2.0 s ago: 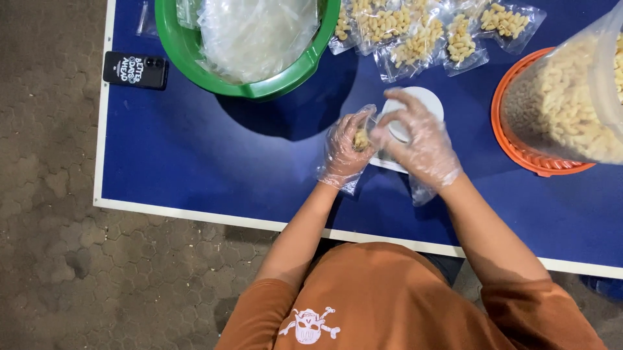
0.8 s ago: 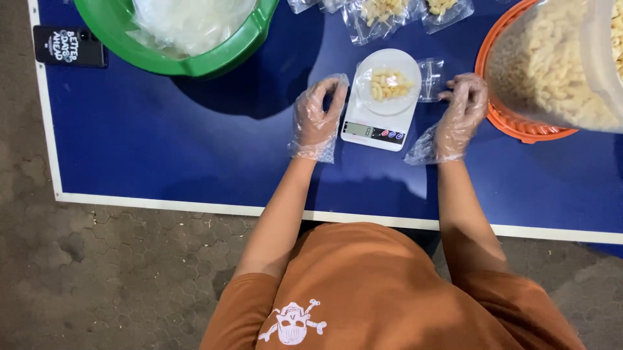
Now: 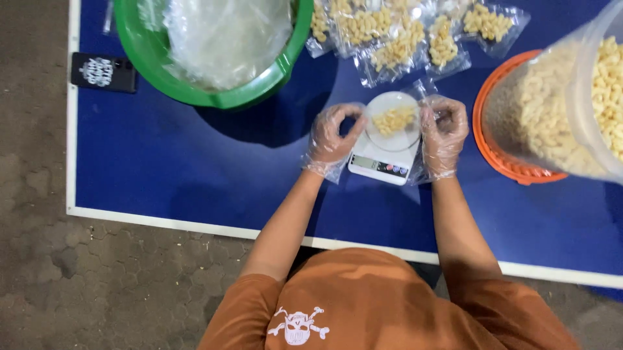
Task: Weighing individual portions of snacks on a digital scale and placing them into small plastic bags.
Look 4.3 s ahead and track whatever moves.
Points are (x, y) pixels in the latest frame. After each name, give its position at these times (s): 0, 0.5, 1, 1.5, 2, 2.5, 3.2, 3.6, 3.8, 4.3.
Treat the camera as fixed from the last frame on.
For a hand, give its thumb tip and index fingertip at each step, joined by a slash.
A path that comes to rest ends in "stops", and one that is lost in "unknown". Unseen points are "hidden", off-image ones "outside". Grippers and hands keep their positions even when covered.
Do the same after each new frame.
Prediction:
small clear plastic bag of snacks: (393, 121) (409, 94) (421, 57) (396, 54) (401, 57) (398, 67) (388, 77) (386, 78) (387, 62) (383, 27)
left hand: (369, 117)/(365, 111) (358, 102)/(361, 113) (400, 77)/(395, 74) (394, 75)/(386, 69) (390, 63)/(385, 66) (395, 58)/(393, 66) (387, 61)/(382, 68) (390, 58)/(384, 67) (365, 52)/(364, 58) (349, 48)/(343, 41)
right hand: (424, 105)/(434, 107) (421, 72)/(464, 12) (439, 55)/outside (396, 72)/(408, 33) (389, 72)/(414, 23) (390, 71)/(412, 27) (385, 74)/(389, 64) (388, 73)/(391, 66) (418, 54)/(418, 42) (418, 49)/(419, 40)

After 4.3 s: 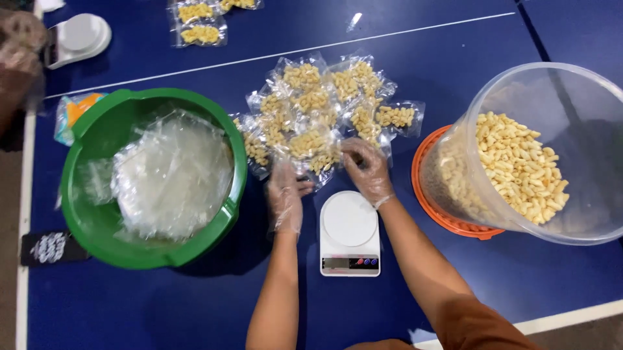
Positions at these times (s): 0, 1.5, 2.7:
small clear plastic bag of snacks: (310, 144) (290, 143) (290, 143)
left hand: (287, 166)/(281, 160) (175, 170)/(75, 158) (317, 183)/(290, 161)
right hand: (343, 155)/(342, 149) (313, 166)/(316, 154) (315, 153)/(318, 144)

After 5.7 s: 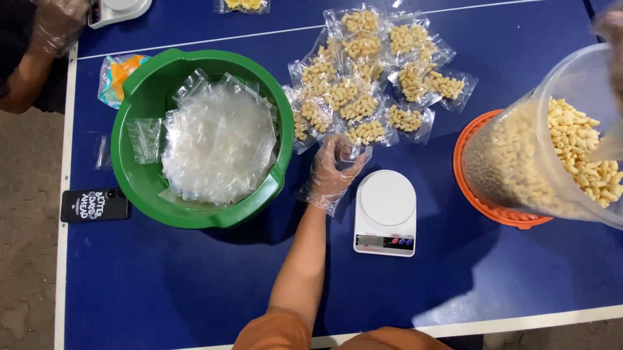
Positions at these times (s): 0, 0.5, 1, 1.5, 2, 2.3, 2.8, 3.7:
left hand: (364, 156)/(348, 146) (371, 162)/(354, 150) stops

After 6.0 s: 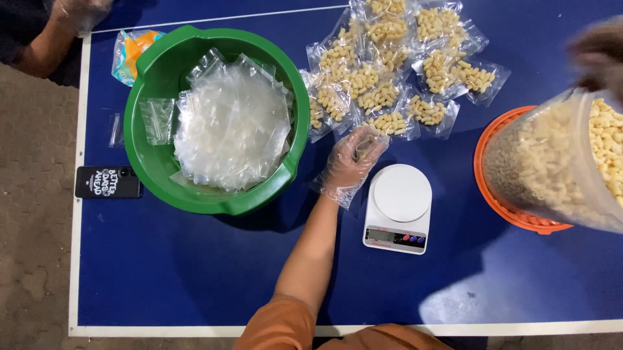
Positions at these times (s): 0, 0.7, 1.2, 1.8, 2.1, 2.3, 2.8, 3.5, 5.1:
left hand: (384, 145)/(379, 136) (388, 152)/(380, 140) (392, 156)/(381, 140) (393, 156)/(381, 140) (392, 156)/(381, 138) (394, 156)/(381, 136) (393, 156)/(381, 138) (391, 154)/(380, 138) (388, 148)/(377, 134)
right hand: (548, 56)/(527, 50) (396, 129)/(391, 134) (385, 126)/(385, 135) (397, 130)/(379, 117) (400, 131)/(387, 139) (396, 131)/(375, 133) (399, 133)/(380, 128) (403, 118)/(392, 100) unknown

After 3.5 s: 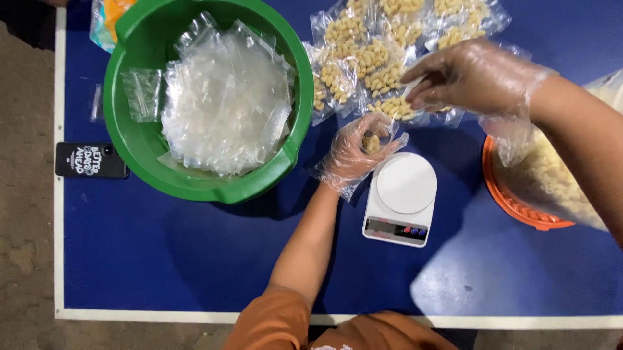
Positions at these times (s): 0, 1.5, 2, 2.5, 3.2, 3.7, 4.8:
left hand: (398, 144)/(387, 127) (395, 137)/(385, 121) (397, 138)/(385, 126) (402, 145)/(388, 127) (401, 142)/(387, 123) (402, 145)/(389, 123) (395, 136)/(381, 115)

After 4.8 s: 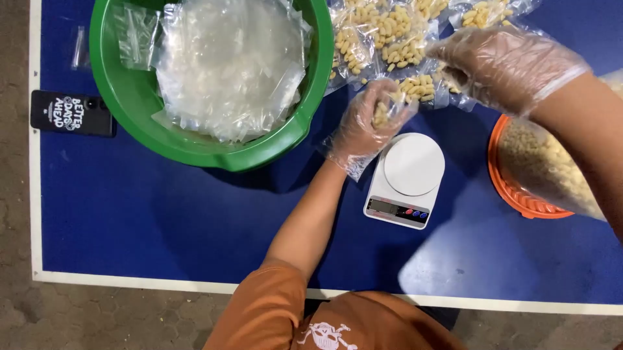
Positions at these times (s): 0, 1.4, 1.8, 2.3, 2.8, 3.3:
small clear plastic bag: (386, 111) (371, 101) (399, 113) (386, 111) (403, 114) (389, 122)
left hand: (408, 116)/(396, 91) (396, 95)/(378, 77) (430, 120)/(415, 74) (422, 120)/(409, 79) (432, 126)/(427, 91) (404, 137)/(388, 123)
right hand: (443, 68)/(432, 68) (410, 79)/(407, 63) (416, 80)/(389, 84) (447, 94)/(418, 109) (442, 108)/(470, 48) (376, 195)/(410, 144)

